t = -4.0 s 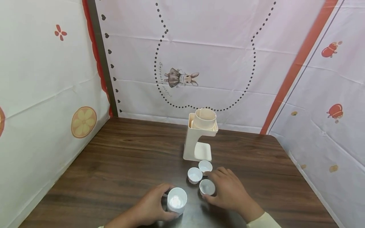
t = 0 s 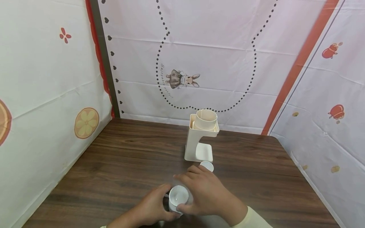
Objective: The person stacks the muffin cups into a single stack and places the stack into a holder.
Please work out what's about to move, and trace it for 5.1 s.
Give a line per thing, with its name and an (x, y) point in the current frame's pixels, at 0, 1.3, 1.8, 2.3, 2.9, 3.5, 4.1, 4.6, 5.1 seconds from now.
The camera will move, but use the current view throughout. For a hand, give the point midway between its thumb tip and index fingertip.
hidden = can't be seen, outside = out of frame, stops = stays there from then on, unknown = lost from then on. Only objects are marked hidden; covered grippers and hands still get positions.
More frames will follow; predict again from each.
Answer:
white muffin cup: hidden (196, 176) (196, 176) (196, 178) (194, 175) (191, 181) (182, 191) (179, 197) hidden
right hand: (174, 193) (190, 176) (191, 175) (191, 176) (189, 176) (185, 182) (175, 191) (178, 191) (192, 175)

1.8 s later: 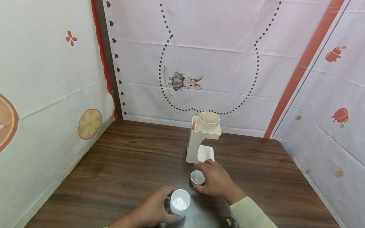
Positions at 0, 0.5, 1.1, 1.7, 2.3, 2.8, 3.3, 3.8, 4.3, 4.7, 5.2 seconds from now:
white muffin cup: (197, 178) (198, 180) (196, 177) (192, 182) (184, 193) (181, 199) hidden hidden hidden hidden hidden
white muffin cup: (208, 168) (208, 168) (208, 168) (208, 168) (208, 168) (208, 168) (208, 168) (208, 171) (208, 171) (205, 171) (196, 176)
right hand: (192, 177) (193, 177) (190, 177) (186, 184) (177, 193) (179, 192) (193, 177) (202, 169) (204, 170) (200, 170) (191, 174)

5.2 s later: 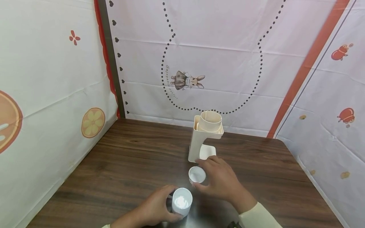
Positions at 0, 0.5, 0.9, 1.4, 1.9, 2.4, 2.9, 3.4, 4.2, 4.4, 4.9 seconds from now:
stack of white muffin cups: (182, 201) (181, 202) (184, 194) (198, 178) (211, 142) (218, 109) (216, 105) (212, 121) stops
white muffin cup: (197, 175) (182, 196) hidden hidden hidden hidden hidden hidden hidden hidden hidden
white patterned muffin cup: hidden hidden hidden hidden hidden hidden hidden hidden (236, 158) (239, 151) (242, 151)
left hand: (181, 207) (181, 206) (181, 199) (193, 180) (207, 144) (213, 110) (210, 102) (195, 105) (187, 116) stops
right hand: (193, 173) (180, 193) (187, 197) (199, 180) (214, 145) (219, 110) (217, 106) (221, 115) (231, 141) (237, 150) (243, 149)

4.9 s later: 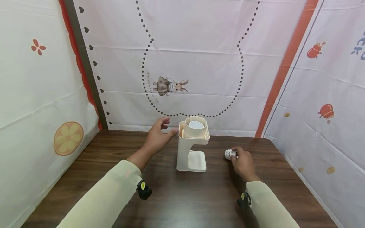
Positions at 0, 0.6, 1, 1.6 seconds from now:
white patterned muffin cup: (230, 155) (232, 136) (221, 117) (203, 114)
left hand: (171, 124) (182, 119) (193, 116) (194, 113)
right hand: (232, 153) (235, 134) (225, 118) (207, 112)

